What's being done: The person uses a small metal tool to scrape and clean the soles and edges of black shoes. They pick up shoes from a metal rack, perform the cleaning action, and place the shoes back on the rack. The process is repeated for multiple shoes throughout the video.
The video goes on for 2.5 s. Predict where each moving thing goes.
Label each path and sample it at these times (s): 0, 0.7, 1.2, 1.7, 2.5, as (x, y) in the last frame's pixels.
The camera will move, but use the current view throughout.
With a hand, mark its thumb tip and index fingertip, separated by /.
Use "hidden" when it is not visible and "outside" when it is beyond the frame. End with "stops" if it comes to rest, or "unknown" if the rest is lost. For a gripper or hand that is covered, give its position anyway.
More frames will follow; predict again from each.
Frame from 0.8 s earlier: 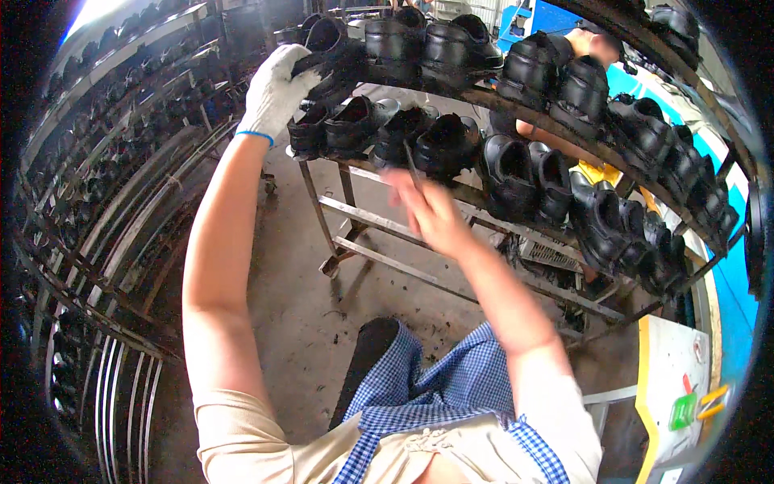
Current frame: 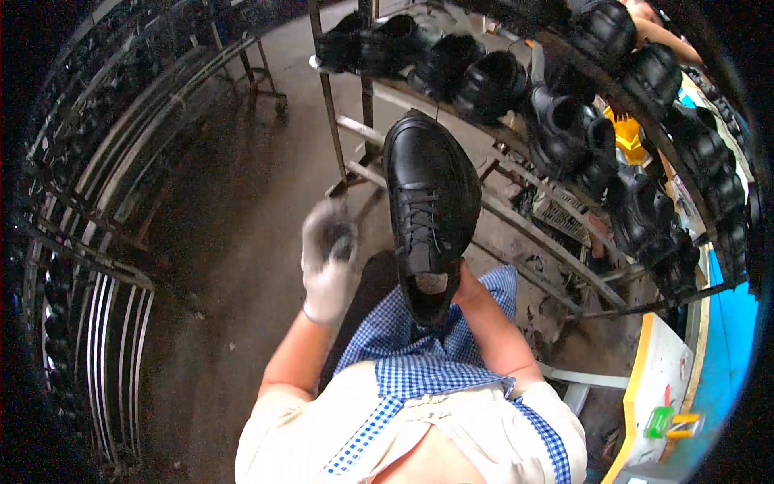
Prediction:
black leather lace-up shoe: (429, 206) (426, 294) (412, 271) (413, 247) (410, 192)
small metal scraping tool: (470, 168) (471, 241) (523, 270) hidden hidden
left hand: (353, 239)/(333, 206) (437, 273)/(424, 221) (378, 217)/(368, 190) (346, 247)/(363, 241) (434, 333)/(420, 272)
right hand: (457, 257)/(414, 249) (490, 267)/(482, 242) (498, 280)/(501, 238) (436, 292)/(470, 222) (416, 291)/(451, 247)

